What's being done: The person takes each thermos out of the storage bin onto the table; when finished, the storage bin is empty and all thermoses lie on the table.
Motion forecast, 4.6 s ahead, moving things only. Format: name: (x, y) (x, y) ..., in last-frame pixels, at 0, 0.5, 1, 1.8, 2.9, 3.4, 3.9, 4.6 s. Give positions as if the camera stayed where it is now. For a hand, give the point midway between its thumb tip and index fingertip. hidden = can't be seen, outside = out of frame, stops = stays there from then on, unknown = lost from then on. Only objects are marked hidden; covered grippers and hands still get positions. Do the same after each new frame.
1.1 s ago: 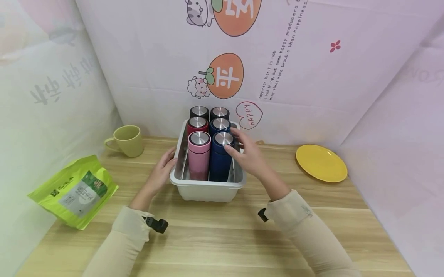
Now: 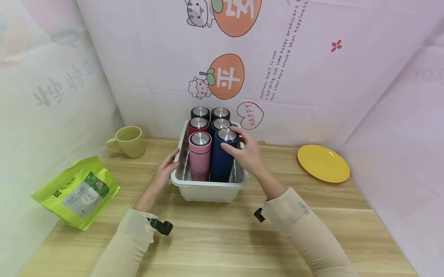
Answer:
navy blue thermos: (223, 155) (229, 143) (253, 115) (287, 129) (293, 135) stops
right hand: (230, 136) (241, 113) (275, 79) (307, 102) (311, 114) (311, 114) (312, 105) (279, 97)

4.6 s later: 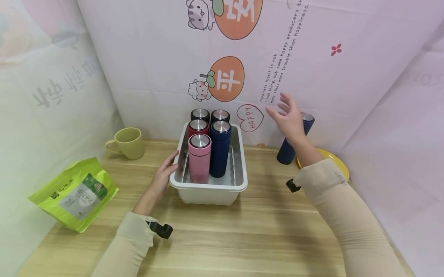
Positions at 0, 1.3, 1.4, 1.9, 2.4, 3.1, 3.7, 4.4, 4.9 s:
pink thermos: (200, 159) (200, 159) (200, 159) (199, 160) (201, 161) (211, 137) (239, 118) (274, 120) (273, 131)
right hand: (279, 99) (207, 139) (206, 141) (204, 144) (204, 144) (221, 106) (254, 81) (287, 91) (286, 106)

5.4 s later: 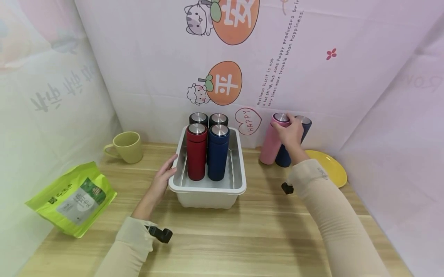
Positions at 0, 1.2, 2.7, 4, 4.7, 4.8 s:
navy blue thermos: (218, 153) (218, 153) (218, 153) (218, 153) (221, 148) (223, 145)
right hand: (284, 118) (283, 120) (244, 115) (223, 132) (229, 122) (232, 119)

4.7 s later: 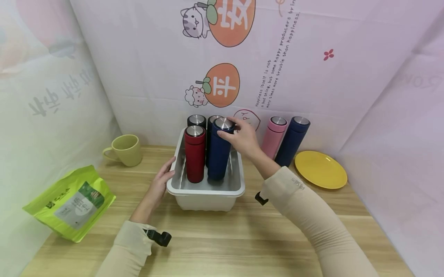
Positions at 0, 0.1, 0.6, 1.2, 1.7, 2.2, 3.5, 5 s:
navy blue thermos: (219, 150) (221, 147) (231, 132) (253, 118) (261, 129) (256, 139) (251, 142) (252, 135)
right hand: (227, 124) (229, 121) (242, 101) (269, 83) (273, 99) (268, 113) (261, 119) (220, 108)

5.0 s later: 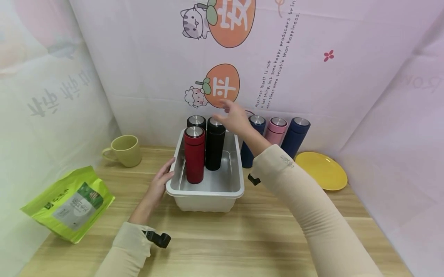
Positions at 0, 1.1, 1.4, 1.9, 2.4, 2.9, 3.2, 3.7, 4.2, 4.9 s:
red thermos: (194, 155) (194, 155) (194, 156) (195, 155) (203, 138) (223, 129) (239, 126) (265, 129) (280, 143) (293, 159)
right hand: (220, 108) (196, 132) (195, 133) (196, 130) (207, 111) (231, 96) (249, 91) (278, 96) (295, 114) (307, 135)

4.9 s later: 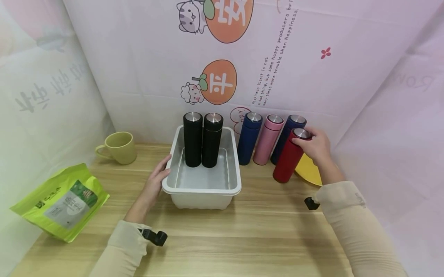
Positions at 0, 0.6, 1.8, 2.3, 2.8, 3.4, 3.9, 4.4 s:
red thermos: (291, 156) (295, 155) (303, 152) stops
right hand: (303, 133) (309, 132) (307, 121) (275, 107) (250, 104) (227, 111) (221, 116) (218, 118)

